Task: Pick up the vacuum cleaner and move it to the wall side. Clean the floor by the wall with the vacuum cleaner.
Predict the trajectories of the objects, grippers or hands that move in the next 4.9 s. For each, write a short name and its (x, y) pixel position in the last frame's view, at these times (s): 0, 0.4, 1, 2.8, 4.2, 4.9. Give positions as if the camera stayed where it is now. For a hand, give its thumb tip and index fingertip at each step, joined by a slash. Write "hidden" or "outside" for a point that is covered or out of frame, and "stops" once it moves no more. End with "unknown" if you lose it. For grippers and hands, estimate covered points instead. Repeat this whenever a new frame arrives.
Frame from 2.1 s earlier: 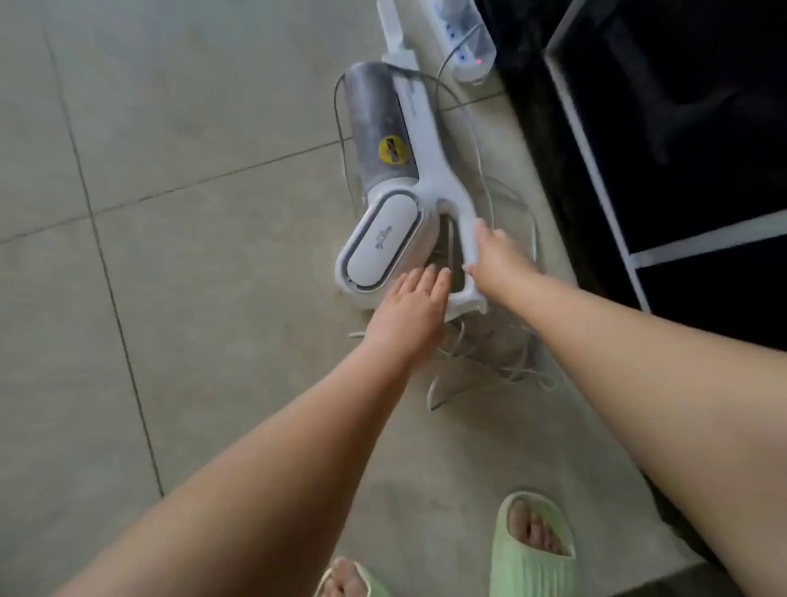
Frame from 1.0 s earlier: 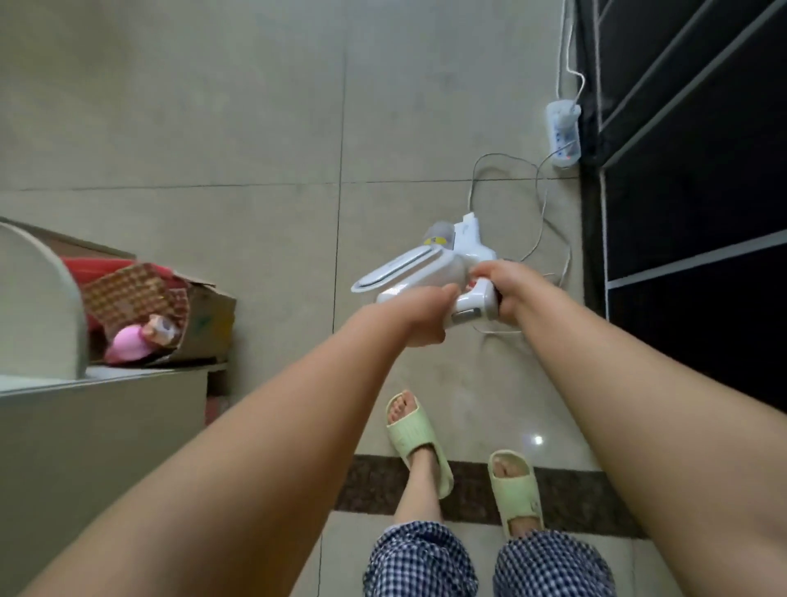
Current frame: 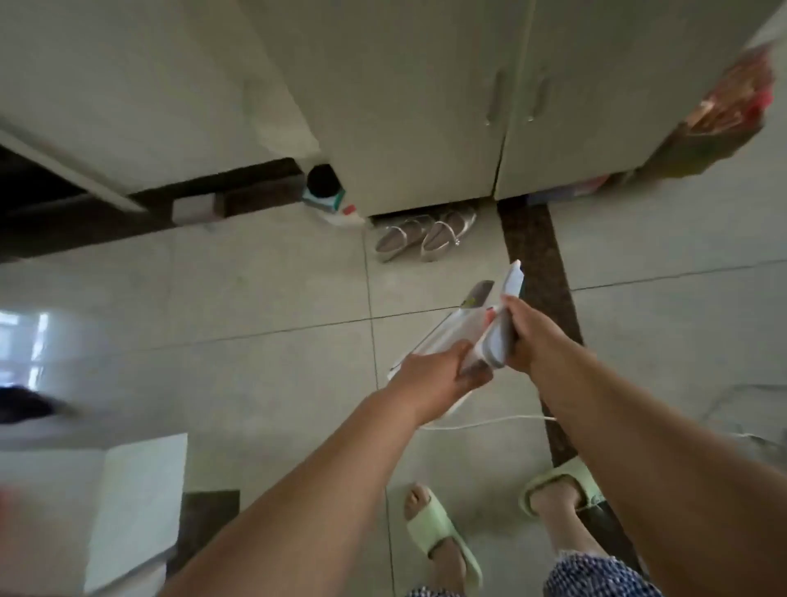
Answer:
white corded handheld vacuum cleaner: (470, 330) (275, 478) outside outside outside outside
left hand: (494, 368)/(477, 353) (295, 520)/(290, 525) outside outside outside outside
right hand: (496, 296)/(487, 309) (279, 441)/(291, 444) outside outside outside outside

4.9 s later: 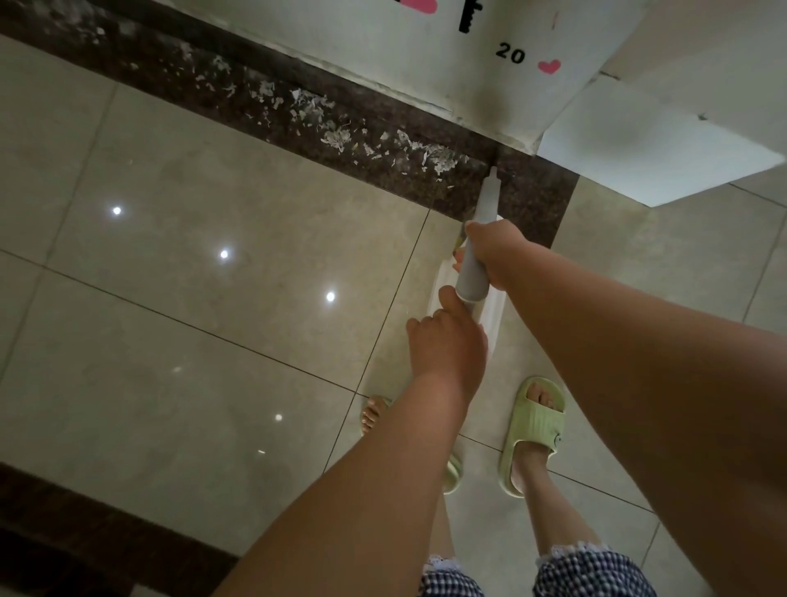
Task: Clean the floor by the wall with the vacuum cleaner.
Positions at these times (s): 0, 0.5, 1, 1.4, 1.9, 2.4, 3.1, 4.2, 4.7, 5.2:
white corded handheld vacuum cleaner: (470, 275) (450, 280) (440, 289) (448, 264) (434, 246) (426, 257) (415, 258) (420, 254) (421, 245) (410, 256)
left hand: (473, 313)/(444, 285) (452, 330)/(423, 294) (440, 372)/(413, 332) (446, 345)/(426, 312) (427, 322)/(412, 292) (418, 341)/(401, 308) (404, 350)/(385, 309) (418, 339)/(395, 303) (420, 320)/(398, 289) (407, 343)/(384, 306)
right hand: (463, 233)/(474, 242) (440, 232)/(449, 247) (428, 242)/(435, 257) (441, 216)/(440, 232) (431, 195)/(427, 213) (423, 210)/(422, 228) (414, 205)/(423, 226) (414, 204)/(417, 220) (413, 194)/(418, 210) (404, 204)/(407, 218)

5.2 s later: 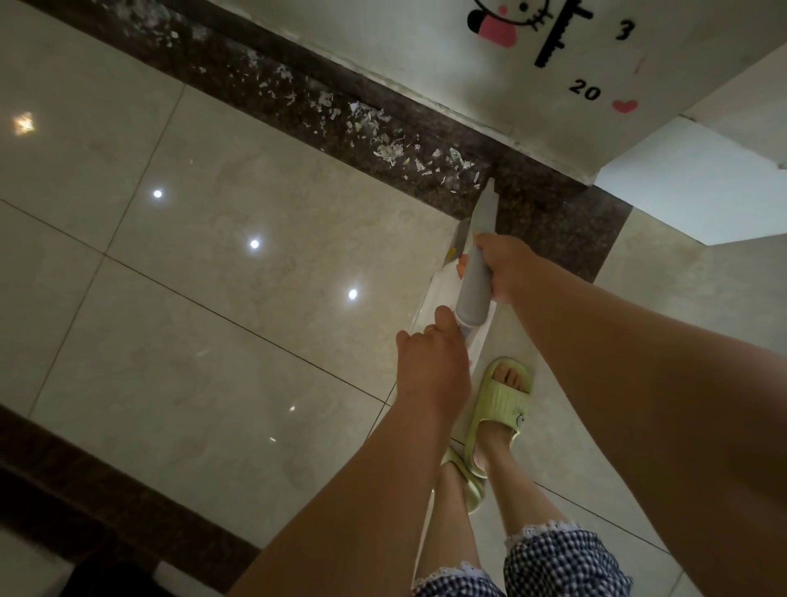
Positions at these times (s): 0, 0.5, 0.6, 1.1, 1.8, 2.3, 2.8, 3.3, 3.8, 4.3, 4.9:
white corded handheld vacuum cleaner: (469, 287) (456, 292) (459, 289) (464, 272) (464, 269) (441, 297) (446, 289) (460, 259) (447, 274) (430, 290) (439, 263)
left hand: (456, 372)/(439, 335) (451, 378)/(429, 338) (455, 377)/(431, 335) (458, 358)/(438, 317) (456, 333)/(442, 303) (441, 364)/(421, 330) (451, 353)/(427, 319) (465, 324)/(441, 291) (444, 339)/(426, 308) (430, 355)/(409, 322) (441, 327)/(418, 293)
right hand: (467, 235)/(467, 248) (450, 237)/(458, 252) (453, 235)/(461, 251) (466, 227)/(465, 234) (463, 218)/(453, 232) (440, 247)/(440, 259) (445, 242)/(446, 251) (456, 212)/(453, 228) (444, 228)/(440, 239) (426, 245)/(429, 249) (436, 215)/(435, 229)

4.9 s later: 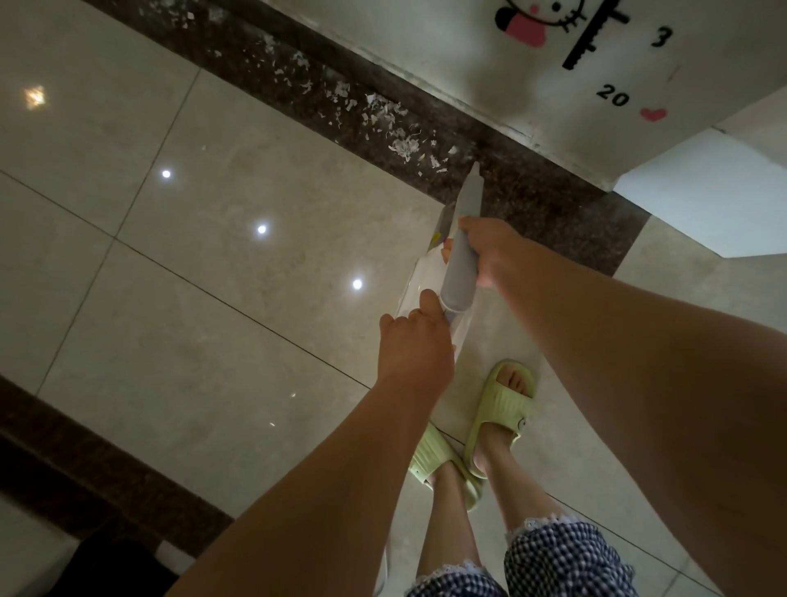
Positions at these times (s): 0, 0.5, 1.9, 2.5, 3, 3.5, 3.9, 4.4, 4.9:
white corded handheld vacuum cleaner: (453, 270) (459, 253) (437, 260) (457, 238) (476, 235) (433, 238) (363, 247) (307, 230) (327, 207)
left hand: (451, 335)/(430, 299) (459, 317)/(438, 287) (438, 335)/(419, 295) (464, 306)/(440, 273) (485, 304)/(464, 277) (428, 304)/(415, 275) (348, 312)/(334, 268) (280, 293)/(271, 247) (307, 272)/(296, 231)
right hand: (452, 221)/(449, 234) (457, 209)/(463, 221) (438, 220)/(440, 227) unknown

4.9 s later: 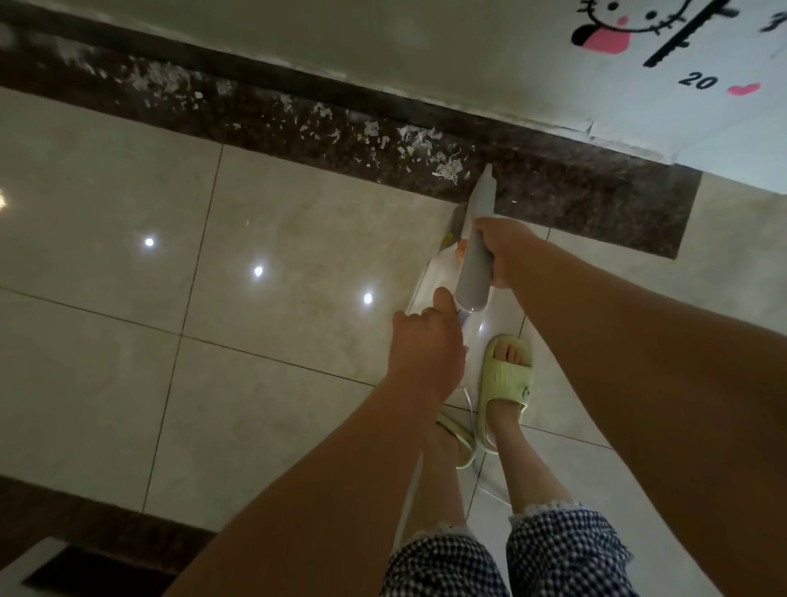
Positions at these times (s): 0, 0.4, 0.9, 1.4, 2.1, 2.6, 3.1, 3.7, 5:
white corded handheld vacuum cleaner: (466, 267) (476, 254) (481, 250) (469, 272) (464, 269) (465, 244) (462, 248) (443, 277) (439, 257)
left hand: (467, 337)/(446, 300) (479, 322)/(456, 285) (488, 319)/(465, 280) (475, 344)/(451, 306) (473, 340)/(447, 301) (475, 315)/(453, 279) (470, 319)/(447, 283) (454, 348)/(427, 311) (444, 329)/(418, 290)
right hand: (468, 224)/(469, 234) (472, 210)/(474, 223) (478, 204)/(479, 216) (467, 227)/(468, 237) (461, 223)/(463, 232) (461, 200)/(462, 212) (458, 203)/(462, 215) (441, 230)/(444, 243) (436, 211)/(440, 227)

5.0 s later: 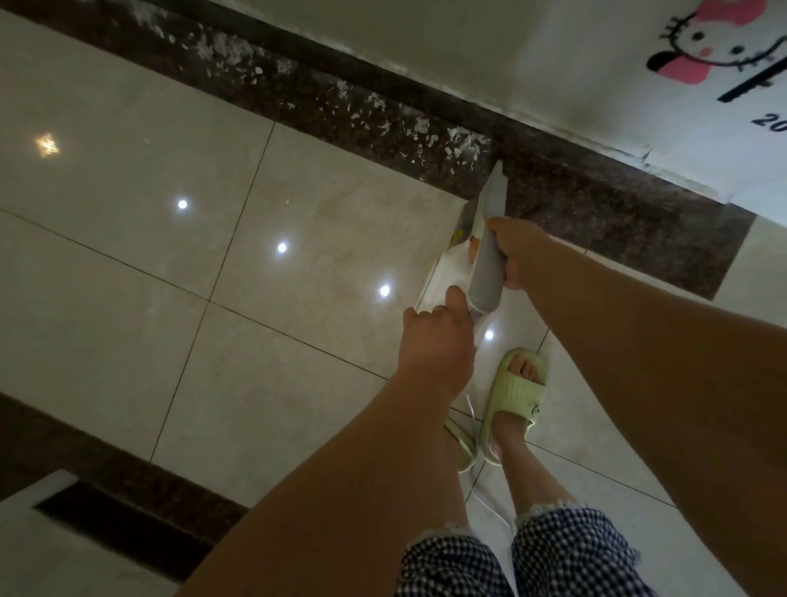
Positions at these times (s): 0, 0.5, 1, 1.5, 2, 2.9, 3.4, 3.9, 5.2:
white corded handheld vacuum cleaner: (477, 265) (496, 246) (514, 267) (453, 279) (424, 238) (427, 231) (404, 233) stops
left hand: (472, 336)/(453, 294) (491, 313)/(474, 272) (516, 339)/(496, 298) (454, 352)/(436, 317) (411, 304)/(398, 261) (418, 299)/(404, 262) (392, 299)/(377, 263) (391, 295)/(375, 257) (387, 297)/(376, 263)
right hand: (481, 219)/(482, 235) (498, 201)/(502, 217) (516, 222)/(515, 231) (458, 234)/(457, 247) (432, 195)/(430, 207) (433, 189)/(435, 202) (414, 188)/(418, 205) (416, 185)/(415, 199) (412, 190)/(415, 205)

